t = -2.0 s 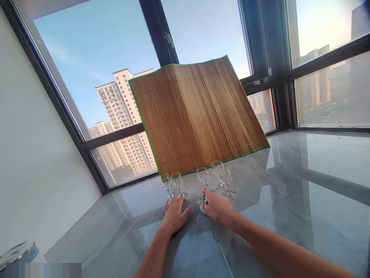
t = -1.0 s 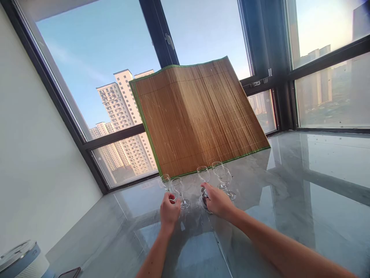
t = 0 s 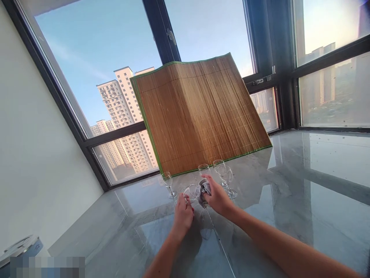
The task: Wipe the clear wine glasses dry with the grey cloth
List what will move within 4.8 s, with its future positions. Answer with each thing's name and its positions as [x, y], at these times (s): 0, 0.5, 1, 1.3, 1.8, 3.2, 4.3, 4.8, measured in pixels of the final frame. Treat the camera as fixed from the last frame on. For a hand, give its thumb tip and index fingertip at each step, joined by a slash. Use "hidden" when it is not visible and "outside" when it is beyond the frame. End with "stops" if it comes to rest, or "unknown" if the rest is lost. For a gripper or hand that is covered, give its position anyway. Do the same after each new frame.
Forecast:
grey cloth: [204, 191] [203, 192] [201, 198] [200, 197] [201, 209] [202, 196] [204, 188] [197, 210]
clear wine glass: [188, 195] [188, 197] [187, 197] [188, 196] [188, 199] [184, 199] [184, 197] [210, 183]
left hand: [189, 199]/[189, 199] [182, 205]/[186, 197] [179, 205]/[184, 196] [180, 204]/[185, 194] [183, 201]/[186, 196] [182, 198]/[182, 194] [191, 201]/[188, 196] [173, 202]/[174, 197]
right hand: [205, 193]/[201, 177] [202, 194]/[200, 180] [204, 203]/[195, 187] [201, 202]/[193, 182] [199, 203]/[190, 186] [198, 200]/[197, 185] [201, 191]/[200, 177] [195, 218]/[185, 203]

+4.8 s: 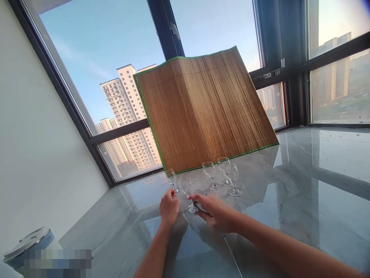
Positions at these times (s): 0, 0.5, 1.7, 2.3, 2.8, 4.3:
grey cloth: [201, 207] [196, 219] hidden [205, 196] [198, 200] [199, 201]
clear wine glass: [172, 180] [172, 180] [173, 183] [176, 186] [187, 194] [190, 199]
left hand: [176, 198]/[178, 193] [178, 199]/[181, 192] [177, 194]/[173, 187] [176, 194]/[179, 192] [182, 193]/[186, 194] [184, 202]/[189, 201]
right hand: [199, 214]/[189, 199] [203, 224]/[189, 213] [217, 211]/[211, 203] [209, 202]/[201, 190] [200, 206]/[192, 187] [199, 217]/[191, 186]

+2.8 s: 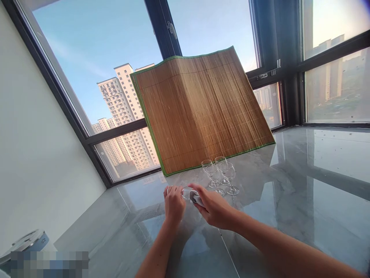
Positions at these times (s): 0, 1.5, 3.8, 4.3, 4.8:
grey cloth: [197, 199] [197, 201] [237, 198] [248, 164] [246, 165]
clear wine glass: [185, 194] [189, 198] hidden [226, 200] [226, 200]
left hand: [180, 193]/[185, 194] [182, 201]/[188, 201] unknown
right hand: [199, 205]/[190, 187] [197, 217]/[190, 185] [233, 191]/[227, 154] [245, 165]/[246, 156] [242, 166]/[242, 161]

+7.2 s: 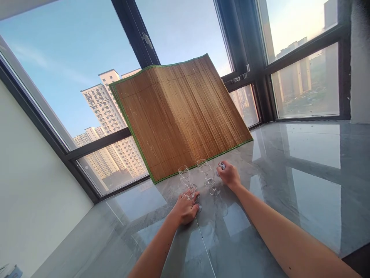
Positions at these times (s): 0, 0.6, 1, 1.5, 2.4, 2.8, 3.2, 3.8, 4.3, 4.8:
clear wine glass: [193, 195] [189, 196] [189, 195] [177, 200] [151, 204] stops
clear wine glass: [188, 185] [185, 186] [184, 187] [176, 189] [152, 195] stops
clear wine glass: [186, 177] [184, 178] [184, 180] [184, 180] [184, 180] [184, 180] [184, 180] [182, 179] [169, 185] [168, 188]
left hand: [197, 206]/[200, 193] [197, 208]/[198, 195] [199, 208]/[200, 196] [187, 215]/[192, 201] [160, 213]/[162, 201] [159, 215]/[159, 204] [149, 227]/[144, 240] [197, 196]/[191, 186] [185, 199]/[178, 192] [193, 207]/[183, 200]

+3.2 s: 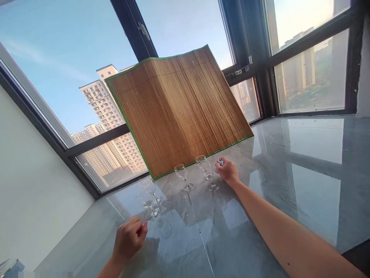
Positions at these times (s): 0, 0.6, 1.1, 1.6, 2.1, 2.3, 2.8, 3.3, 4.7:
clear wine glass: [183, 177] [181, 175] [168, 182] [166, 185] stops
clear wine glass: [203, 168] [203, 168] [203, 168] [203, 168] [203, 168] [205, 164] [201, 167] [198, 171] [171, 191]
clear wine glass: [209, 175] [209, 175] [209, 175] [209, 175] [209, 175] [209, 175] [209, 175] [209, 175] [180, 200]
left hand: [147, 223]/[142, 236] [196, 192]/[190, 182] [184, 195]/[177, 188] [191, 203]/[182, 196] [217, 192]/[209, 180] [220, 188]/[212, 177] unknown

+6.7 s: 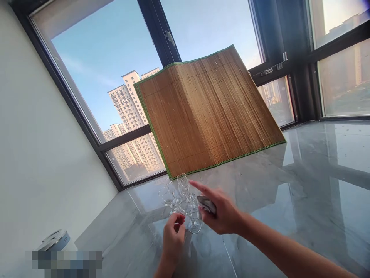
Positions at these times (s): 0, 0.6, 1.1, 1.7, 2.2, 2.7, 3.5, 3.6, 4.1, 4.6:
grey cloth: [206, 204] [210, 188] [220, 183] [215, 182] [223, 172] [218, 184] [218, 180] [218, 180] [218, 186] [221, 189]
clear wine glass: [191, 211] [192, 210] [197, 205] [207, 186] [214, 187] [212, 191] [213, 188] [213, 188] [212, 191] [216, 194]
left hand: [184, 223]/[186, 219] [192, 225]/[190, 216] [201, 209]/[203, 212] [207, 197]/[209, 198] [209, 198]/[211, 195] [206, 200]/[208, 198] [209, 200]/[210, 202] [209, 200]/[211, 202] [208, 201]/[210, 202] [213, 202]/[215, 203]
right hand: [204, 208]/[190, 182] [208, 188]/[202, 172] [221, 171]/[218, 170] [215, 180]/[212, 170] [222, 171]/[220, 164] [216, 183]/[210, 174] [219, 175]/[219, 164] [219, 176]/[218, 167] [222, 191]/[211, 176] [220, 194]/[214, 177]

